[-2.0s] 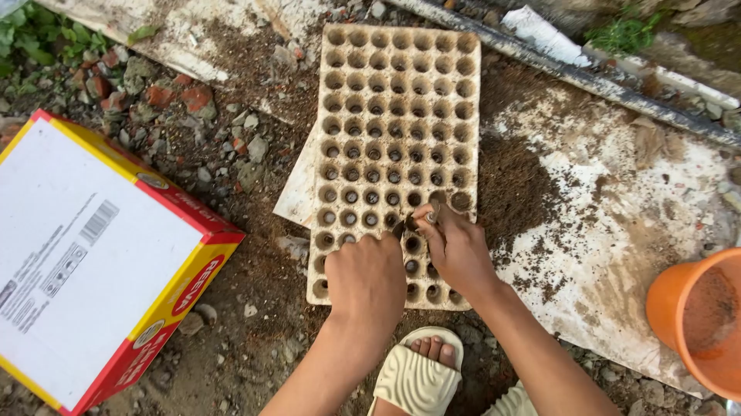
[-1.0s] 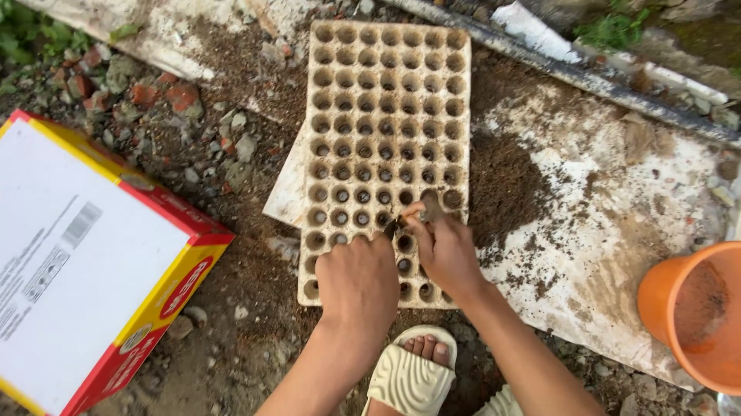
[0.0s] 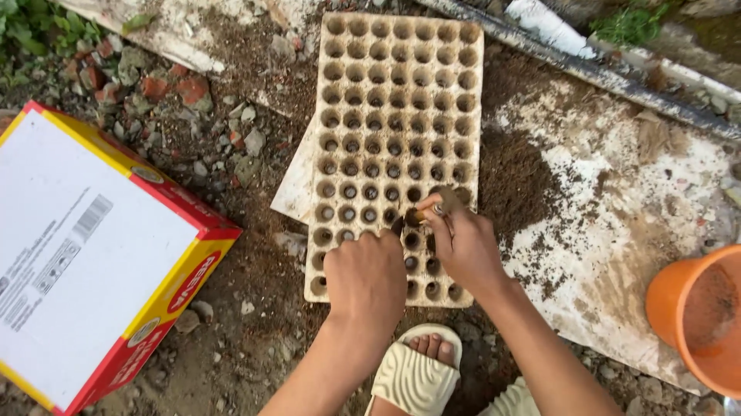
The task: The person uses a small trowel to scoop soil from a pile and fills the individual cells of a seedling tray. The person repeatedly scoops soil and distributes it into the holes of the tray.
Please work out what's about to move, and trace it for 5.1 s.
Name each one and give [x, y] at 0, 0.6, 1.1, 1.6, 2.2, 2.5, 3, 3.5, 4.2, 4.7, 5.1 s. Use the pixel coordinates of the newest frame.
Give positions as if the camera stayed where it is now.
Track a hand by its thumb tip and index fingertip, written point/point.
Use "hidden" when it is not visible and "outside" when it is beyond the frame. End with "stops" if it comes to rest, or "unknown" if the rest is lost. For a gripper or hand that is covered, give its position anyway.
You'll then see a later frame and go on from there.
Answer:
small wide-blade trowel with wooden handle: [438, 209] [435, 210] [438, 207] [443, 206] [436, 210] [433, 214] [432, 211] [434, 200] [436, 209] [433, 213] [504, 225]
small narrow dark-blade trowel: [396, 229] [396, 229] [394, 231] [400, 228] [395, 228] [394, 230] [395, 229] [395, 228] [394, 230] [394, 231] [389, 245]
left hand: [378, 262]/[373, 256] [377, 266]/[374, 260] [376, 268]/[372, 261] [380, 267]/[375, 257] [378, 264]/[373, 259] [377, 264]/[371, 258] [379, 266]/[372, 261] [379, 262]/[374, 258] [378, 267]/[372, 261] [376, 267]/[375, 261] [362, 282]/[358, 264]
right hand: [427, 209]/[422, 203] [422, 210]/[414, 206] [426, 203]/[418, 199] [429, 210]/[419, 205] [425, 211]/[415, 205] [427, 216]/[417, 209] [425, 215]/[417, 205] [425, 205]/[419, 199] [424, 210]/[414, 205] [423, 213]/[414, 207] [495, 225]/[478, 217]

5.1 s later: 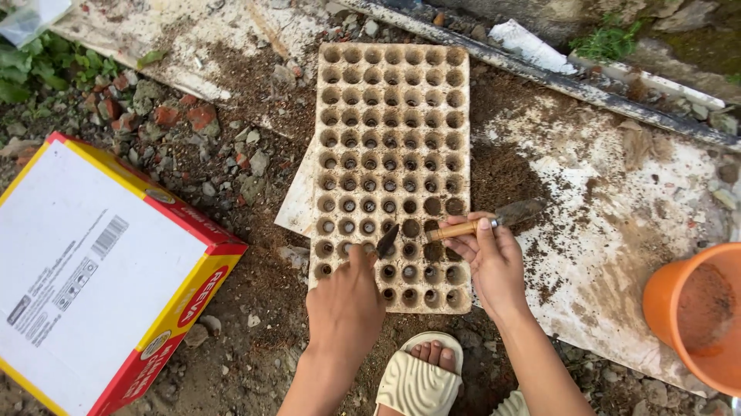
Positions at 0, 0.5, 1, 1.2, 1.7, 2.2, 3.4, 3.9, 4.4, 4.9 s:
small wide-blade trowel with wooden handle: [491, 223] [533, 237] [568, 267] [557, 249] [557, 227] [560, 218] [567, 249] [568, 237] [546, 228] [552, 229]
small narrow dark-blade trowel: [383, 245] [430, 221] [477, 197] [487, 163] [511, 183] [520, 177] [507, 188] [501, 186] [510, 205] [497, 226]
left hand: [359, 281]/[355, 264] [468, 273]/[502, 222] [463, 216]/[454, 217] [459, 186]/[462, 176] [491, 209]/[495, 192] [494, 203]/[501, 182] [481, 215]/[490, 201] [477, 215]/[482, 195] [503, 229]/[494, 213] [501, 233]/[497, 232]
right hand: [483, 224]/[466, 217] [577, 252]/[564, 245] [572, 273]/[556, 269] [563, 263]/[547, 254] [566, 233]/[548, 233] [567, 222]/[558, 223] [572, 255]/[563, 254] [575, 244]/[562, 246] [549, 238]/[538, 244] [558, 245]/[553, 239]

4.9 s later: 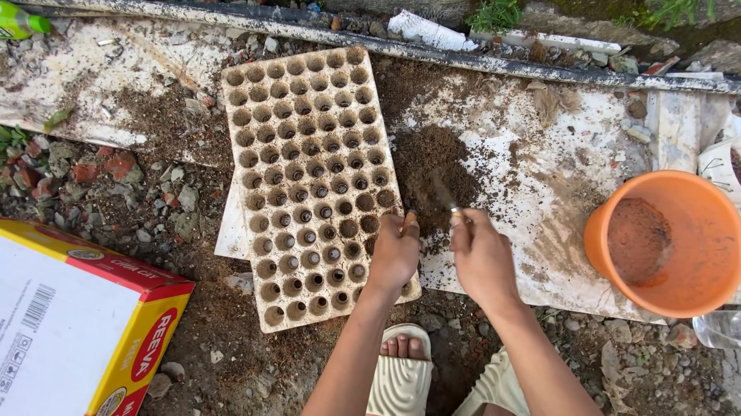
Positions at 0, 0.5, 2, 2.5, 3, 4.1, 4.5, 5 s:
small wide-blade trowel with wooden handle: [454, 210] [444, 223] [343, 209] [340, 210] [351, 201] [342, 218] [356, 229] [353, 211]
small narrow dark-blade trowel: [406, 218] [410, 226] [311, 232] [310, 234] [309, 227] [305, 219] [321, 219] [323, 211]
left hand: [409, 224]/[410, 224] [411, 239]/[412, 236] [302, 247]/[304, 264] [302, 254]/[306, 268] [305, 239]/[299, 250] [284, 247]/[283, 243] [299, 246]/[305, 241] [302, 240]/[307, 235]
right hand: [459, 225]/[459, 220] [448, 233]/[442, 234] [363, 215]/[355, 214] [361, 217]/[353, 218] [373, 208]/[365, 205] [370, 226]/[356, 219] [378, 240]/[368, 230] [379, 225]/[367, 220]

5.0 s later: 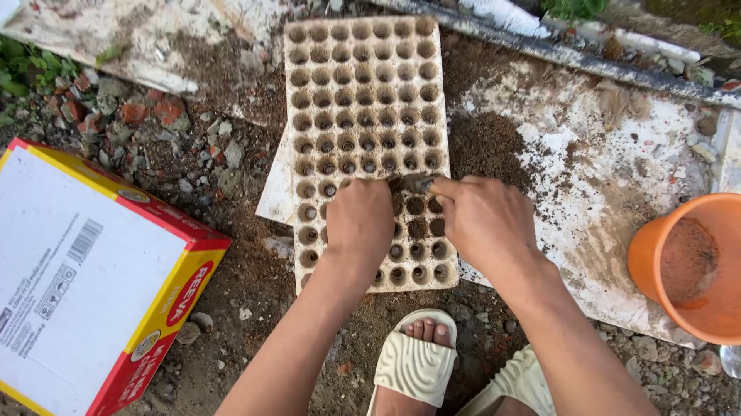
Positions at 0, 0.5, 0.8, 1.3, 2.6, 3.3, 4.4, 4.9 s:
small narrow dark-blade trowel: [391, 180] [389, 185] [387, 183] [369, 191] [383, 197] [375, 190] [385, 186] [379, 195]
left hand: [367, 207]/[371, 203] [364, 213]/[374, 204] [368, 216]/[383, 202] [338, 214]/[353, 199] [353, 236]/[371, 194] [344, 226]/[361, 191] [358, 231]/[389, 194] [351, 240]/[378, 192]
right hand: [457, 201]/[440, 195] [450, 197]/[431, 192] [450, 189]/[432, 180] [448, 203]/[435, 189] [439, 187]/[434, 196] [442, 207]/[437, 196] [445, 202]/[437, 193] [450, 203]/[426, 182]

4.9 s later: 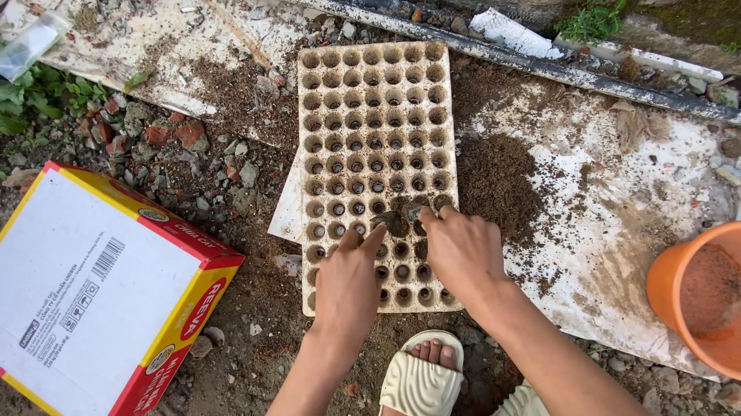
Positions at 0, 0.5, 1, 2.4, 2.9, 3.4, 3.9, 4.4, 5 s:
small wide-blade trowel with wooden handle: [423, 214] [433, 216] [487, 207] [426, 202] [410, 203] [405, 200] [401, 201] [406, 199] [411, 195]
left hand: [352, 266]/[380, 218] [353, 266]/[379, 216] [362, 257]/[394, 223] [354, 264]/[375, 235] [353, 266]/[374, 237] [351, 270]/[365, 229] [356, 267]/[367, 229] [350, 273]/[362, 232] [353, 270]/[367, 228]
right hand: [453, 230]/[429, 207] [455, 231]/[444, 216] [475, 226]/[463, 217] [411, 205]/[410, 202] [400, 204]/[398, 202] [400, 204]/[393, 197] [395, 208]/[393, 204] [396, 204]/[395, 200] [402, 197]/[396, 200]

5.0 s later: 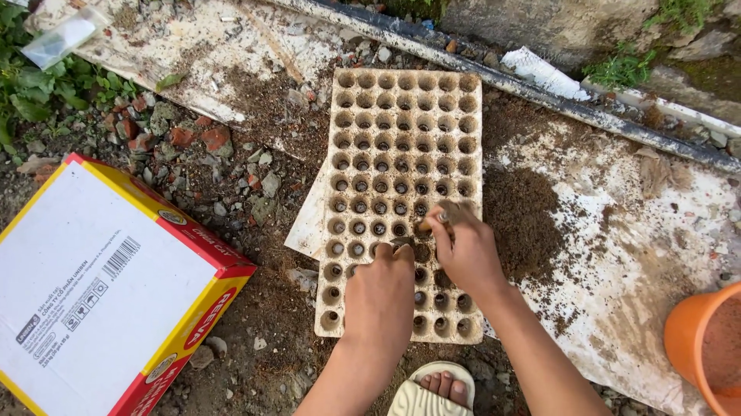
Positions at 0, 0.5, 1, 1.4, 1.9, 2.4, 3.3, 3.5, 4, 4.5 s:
left hand: [378, 289]/[395, 246] [382, 292]/[393, 260] [389, 291]/[390, 263] [391, 296]/[389, 271] [395, 291]/[391, 274] [379, 300]/[383, 272] [375, 286]/[391, 252] stops

